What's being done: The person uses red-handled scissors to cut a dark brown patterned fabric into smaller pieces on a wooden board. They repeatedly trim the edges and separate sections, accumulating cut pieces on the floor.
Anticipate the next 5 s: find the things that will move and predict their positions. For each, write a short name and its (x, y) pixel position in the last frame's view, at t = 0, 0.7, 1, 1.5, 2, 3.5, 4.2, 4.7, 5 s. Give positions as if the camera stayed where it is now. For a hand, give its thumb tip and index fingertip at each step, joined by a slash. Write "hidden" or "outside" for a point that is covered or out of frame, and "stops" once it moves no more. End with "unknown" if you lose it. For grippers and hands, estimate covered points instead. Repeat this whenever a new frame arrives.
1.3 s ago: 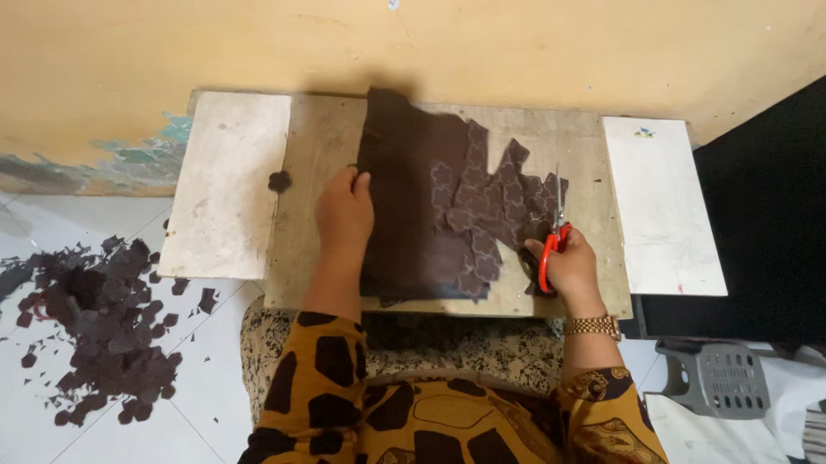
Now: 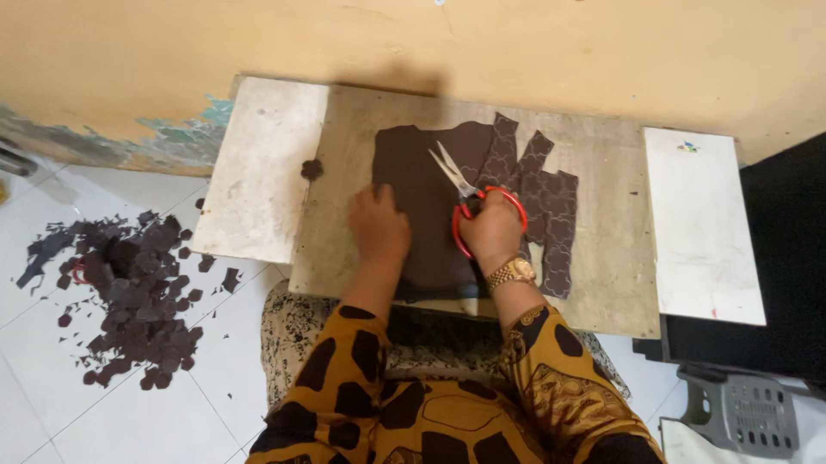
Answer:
red-handled scissors: (471, 196) (490, 195) (492, 195) (491, 201) (499, 200) (524, 217) (515, 216) (526, 207) (565, 214)
large dark brown patterned fabric sheet: (430, 213) (428, 212) (428, 212) (428, 212) (430, 213) (436, 209) (439, 220) (419, 165) (469, 102)
left hand: (405, 213)/(385, 178) (466, 288)/(482, 255) (485, 271)/(495, 246) (464, 294)/(486, 251) (467, 285)/(478, 270) (465, 289)/(473, 252) (401, 209)/(373, 197) (409, 141)/(405, 136) (441, 162)/(452, 161)
right hand: (460, 204)/(482, 198) (490, 209)/(504, 198) (488, 210)/(503, 201) (489, 215)/(503, 204) (504, 218)/(512, 206) (522, 229)/(528, 216) (509, 225)/(528, 227) (508, 216)/(534, 219) (549, 191)/(551, 217)

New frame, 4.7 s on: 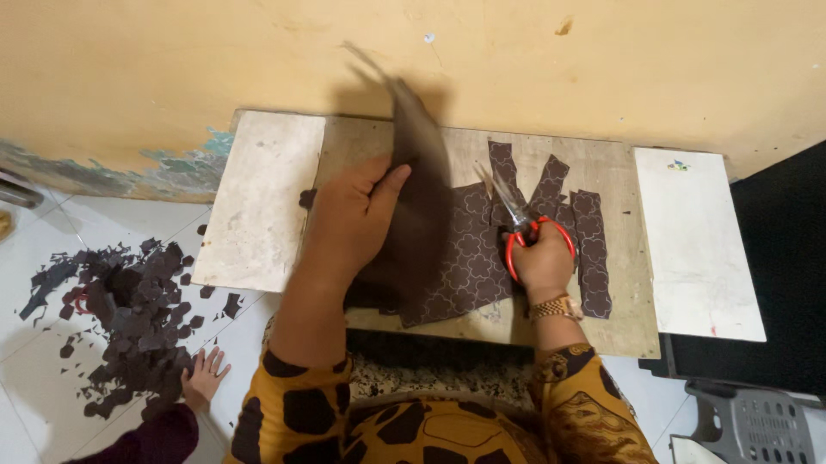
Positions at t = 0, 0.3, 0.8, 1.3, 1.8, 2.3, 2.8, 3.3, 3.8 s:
red-handled scissors: (523, 227) (561, 233) (544, 223) (551, 210) (550, 212) (578, 204) (565, 224) (632, 198) (562, 196)
large dark brown patterned fabric sheet: (413, 193) (460, 133) (433, 227) (433, 221) (443, 205) (432, 219) (429, 222) (423, 153) (443, 198)
left hand: (403, 172)/(399, 166) (435, 190)/(445, 189) (434, 292)/(441, 276) (511, 338)/(495, 282) (442, 254)/(445, 241) (421, 260)/(425, 254) (388, 242)/(385, 221) (377, 234)/(399, 213) (429, 222)/(439, 210)
right hand: (505, 236)/(531, 238) (544, 211)/(548, 236) (509, 242)/(524, 234) (511, 228)/(524, 220) (505, 224)/(524, 221) (534, 213)/(554, 207) (533, 241)/(546, 233) (568, 204)/(599, 202) (514, 203)/(535, 207)

